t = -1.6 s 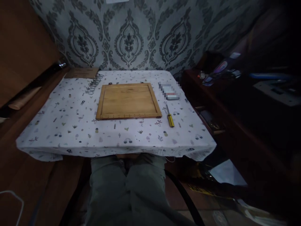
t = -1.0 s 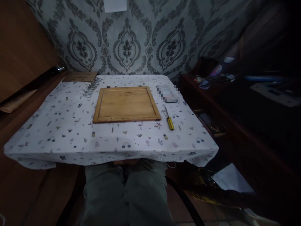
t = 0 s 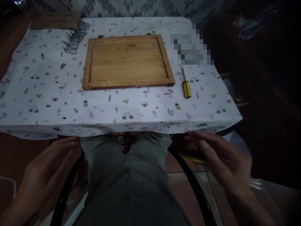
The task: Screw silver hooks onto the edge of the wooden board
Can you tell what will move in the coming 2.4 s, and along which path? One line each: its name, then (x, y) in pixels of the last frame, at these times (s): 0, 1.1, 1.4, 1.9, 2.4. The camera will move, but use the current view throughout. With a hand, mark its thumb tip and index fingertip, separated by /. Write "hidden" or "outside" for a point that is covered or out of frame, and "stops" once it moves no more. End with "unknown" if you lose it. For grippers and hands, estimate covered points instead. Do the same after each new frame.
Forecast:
left hand: (68, 156)/(78, 145) (89, 152)/(96, 147) (87, 138)/(92, 133) (84, 79)/(75, 68) (94, 88)/(87, 74)
right hand: (198, 141)/(191, 134) (186, 125)/(178, 123) (188, 107)/(178, 106) (173, 83)/(174, 69) (167, 86)/(166, 75)

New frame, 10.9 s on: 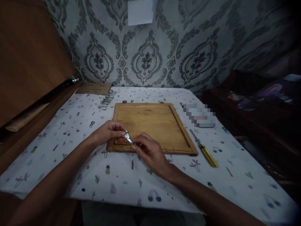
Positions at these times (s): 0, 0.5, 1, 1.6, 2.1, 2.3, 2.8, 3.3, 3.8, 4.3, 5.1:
silver metal hook: (128, 137) (118, 124) (105, 115) (118, 137) (122, 139) (121, 141) (119, 150) (118, 151) stops
left hand: (127, 134)/(126, 134) (118, 122)/(118, 121) unknown
right hand: (133, 145)/(130, 143) (122, 134)/(119, 134) (109, 122)/(106, 123) (117, 140)/(122, 146) (122, 143)/(125, 149) (122, 143)/(125, 149) (116, 155)/(119, 159) (115, 155)/(117, 163) (115, 154)/(116, 166) (117, 158)/(111, 160) (124, 153)/(122, 149)

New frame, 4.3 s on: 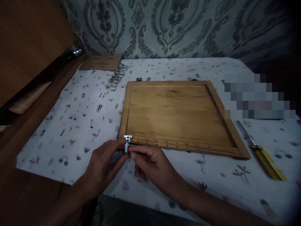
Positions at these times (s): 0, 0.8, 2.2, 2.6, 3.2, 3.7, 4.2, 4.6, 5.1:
left hand: (125, 155)/(128, 144) (125, 155)/(128, 152) (127, 152)/(125, 157) (126, 151)/(124, 157) (125, 151)/(122, 156) (125, 151)/(122, 156) (127, 151)/(121, 159) stops
right hand: (130, 154)/(123, 154) (140, 148)/(136, 143) (140, 146)/(132, 139) (140, 145)/(133, 138) (140, 146)/(133, 138) (141, 146)/(132, 137) (141, 147)/(133, 137) stops

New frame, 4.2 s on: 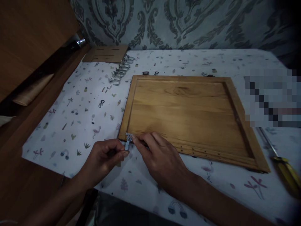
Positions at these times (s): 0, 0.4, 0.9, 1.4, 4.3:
left hand: (127, 151)/(121, 159) (127, 151)/(120, 159) (127, 152)/(120, 159) (126, 152)/(119, 159) (107, 105)/(108, 112)
right hand: (142, 147)/(134, 137) (144, 147)/(134, 137) (144, 149)/(134, 137) (143, 147)/(134, 137) (135, 141)/(134, 145)

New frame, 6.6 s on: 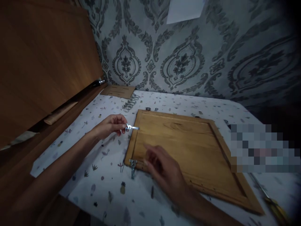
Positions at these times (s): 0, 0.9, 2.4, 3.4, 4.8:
silver metal hook: (133, 166) (132, 168) (113, 159) stops
silver metal hook: (131, 128) (143, 170) (134, 167) (135, 165) (135, 164)
left hand: (129, 127)/(125, 126) (127, 180)/(124, 179) (124, 187)/(130, 177) (128, 177)/(137, 171) (129, 177)/(136, 169)
right hand: (147, 159)/(143, 148) (142, 177)/(138, 185) (130, 175)/(132, 184) (140, 174)/(133, 179) (144, 171)/(139, 164)

